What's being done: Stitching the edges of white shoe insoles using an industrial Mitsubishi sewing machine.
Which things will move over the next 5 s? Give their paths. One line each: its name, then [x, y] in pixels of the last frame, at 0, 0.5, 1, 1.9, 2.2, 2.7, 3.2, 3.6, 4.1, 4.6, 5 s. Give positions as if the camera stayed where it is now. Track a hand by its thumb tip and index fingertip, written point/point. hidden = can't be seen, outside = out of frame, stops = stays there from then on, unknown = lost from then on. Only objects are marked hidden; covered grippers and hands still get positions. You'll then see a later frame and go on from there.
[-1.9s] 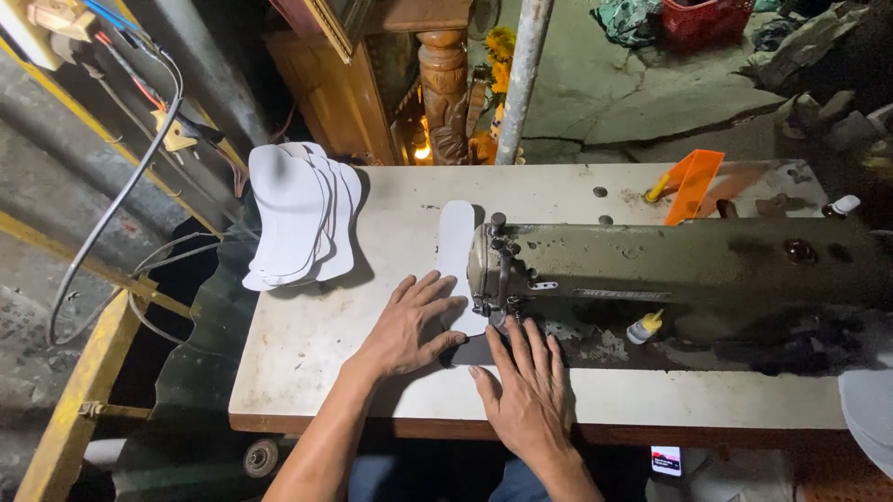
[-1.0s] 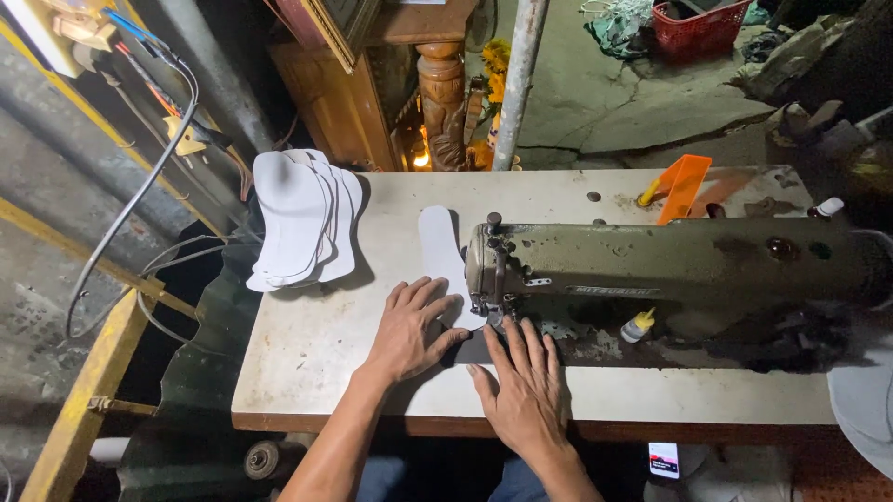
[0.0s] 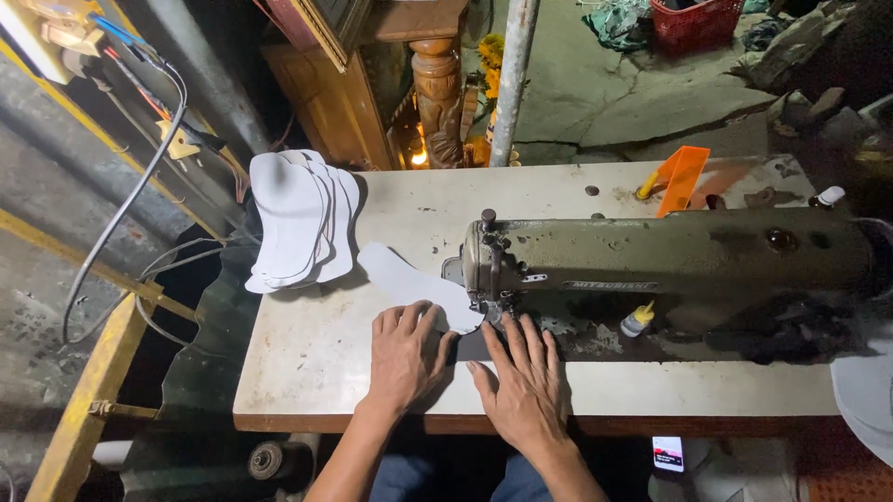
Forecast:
white shoe insole: [420, 289] [415, 300] [419, 305] [420, 319] [420, 326] [424, 344] [447, 361] [459, 364] [462, 358] [463, 353] [463, 348]
left hand: [452, 333]/[438, 310] [460, 336]/[438, 322] [444, 336]/[431, 318] [451, 341]/[434, 316] [422, 356]/[399, 319] [402, 406]/[384, 373] [424, 454]/[415, 421] [438, 453]/[432, 426] [444, 445]/[437, 420] [449, 439]/[442, 417] [452, 433]/[446, 412]
right hand: [475, 367]/[485, 324] [475, 368]/[486, 324] [475, 367]/[486, 323] [476, 368]/[486, 324] [474, 366]/[486, 323] [474, 366]/[486, 323] [487, 360]/[488, 323] stops

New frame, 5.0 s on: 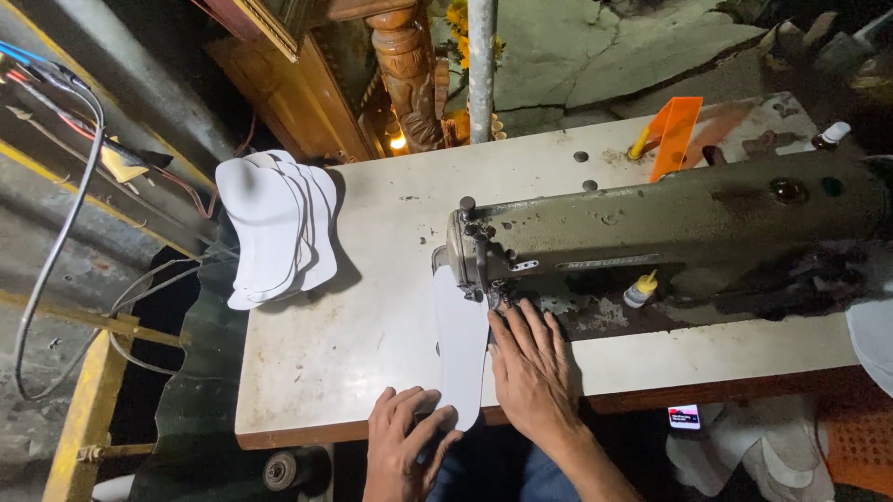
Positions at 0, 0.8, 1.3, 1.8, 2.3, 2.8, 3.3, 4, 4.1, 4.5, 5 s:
white shoe insole: [462, 343] [463, 334] [462, 328] [464, 324] [464, 319] [463, 314] [461, 310] [457, 302] [456, 301] [456, 296] [454, 291]
left hand: [460, 432]/[451, 411] [462, 420]/[454, 405] [460, 413]/[457, 396] [464, 405]/[457, 387] [469, 398]/[461, 382] [471, 392]/[460, 372] [468, 383]/[458, 370] [470, 374]/[458, 362] [469, 373]/[458, 362] [471, 369]/[457, 343] [470, 366]/[452, 322]

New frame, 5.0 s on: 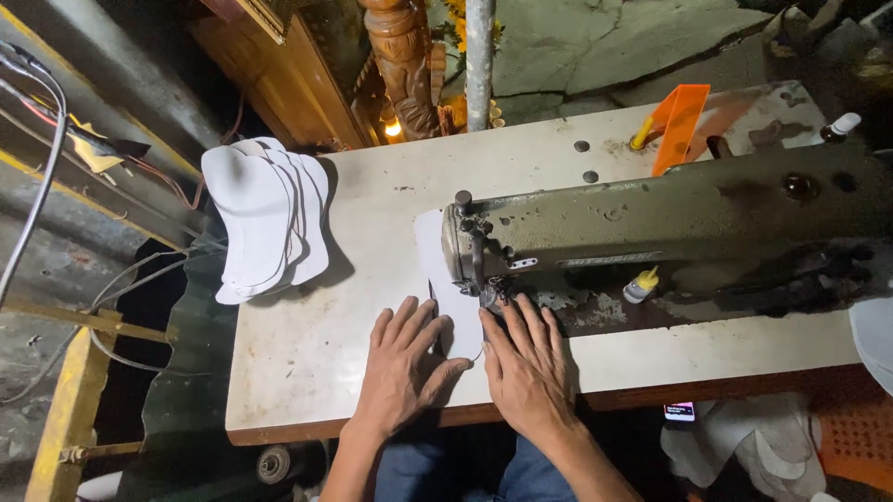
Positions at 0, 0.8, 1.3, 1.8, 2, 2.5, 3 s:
white shoe insole: [448, 286] [446, 279] [445, 283] [447, 286] [446, 283] [444, 267] [440, 253]
left hand: [464, 363]/[446, 318] [466, 355]/[446, 309] [466, 352]/[448, 306] [469, 350]/[451, 302] [472, 346]/[450, 302] [458, 348]/[441, 307] outside

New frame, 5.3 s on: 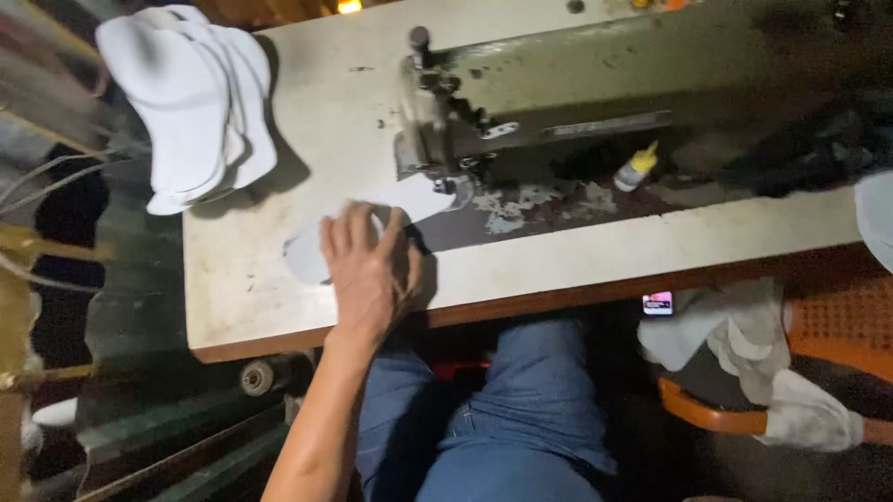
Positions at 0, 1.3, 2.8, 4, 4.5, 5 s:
white shoe insole: [374, 223] [447, 257] [445, 225] [440, 206] [436, 194] [435, 191]
left hand: [410, 248]/[401, 213] [472, 348]/[453, 297] [464, 306]/[447, 260] [449, 286]/[441, 248] [439, 278]/[434, 240] [439, 271]/[433, 231]
right hand: [625, 497]/[584, 475] [493, 237]/[465, 199] stops

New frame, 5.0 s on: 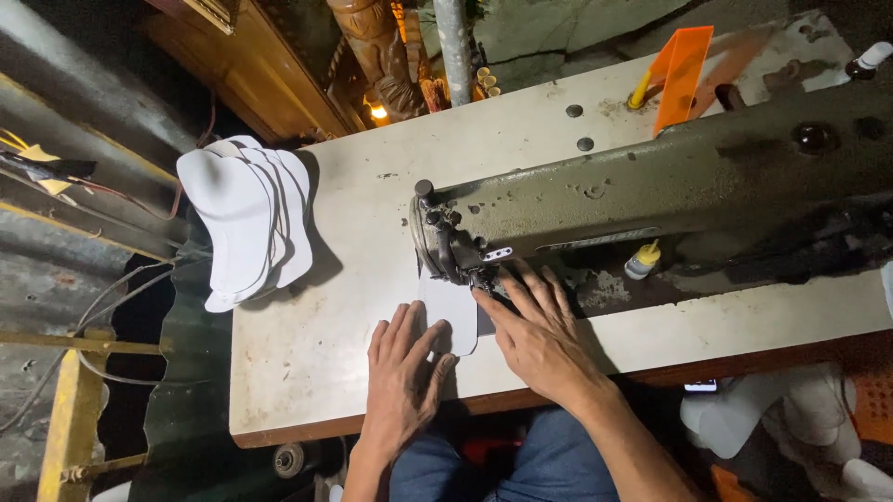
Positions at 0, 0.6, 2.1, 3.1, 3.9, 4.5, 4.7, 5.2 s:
white shoe insole: [444, 284] [439, 279] [426, 251] [418, 244] [410, 245] [395, 257] [388, 264] [386, 288]
left hand: [450, 360]/[443, 321] [447, 349]/[440, 314] [439, 327]/[429, 282] [447, 315]/[424, 277] [452, 309]/[428, 268] [447, 307]/[424, 282] [451, 308]/[425, 287] [417, 326]/[428, 293]
right hand: [502, 322]/[476, 290] [489, 324]/[475, 291] stops

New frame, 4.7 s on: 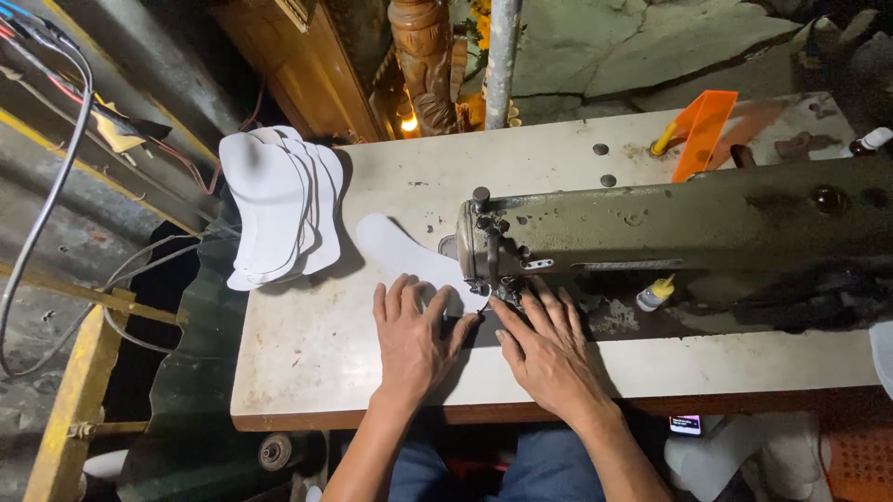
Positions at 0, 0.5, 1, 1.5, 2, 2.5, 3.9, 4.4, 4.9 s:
white shoe insole: [417, 264] [410, 286] [409, 306] [417, 311] [422, 317] [437, 333] [470, 348] [469, 342] [468, 333]
left hand: [473, 313]/[449, 290] [434, 328]/[448, 297] [450, 345]/[457, 311] [444, 364]/[447, 316] [409, 360]/[388, 323] [415, 403]/[401, 372] [476, 440]/[460, 405] [472, 430]/[458, 398] [465, 421]/[456, 392]

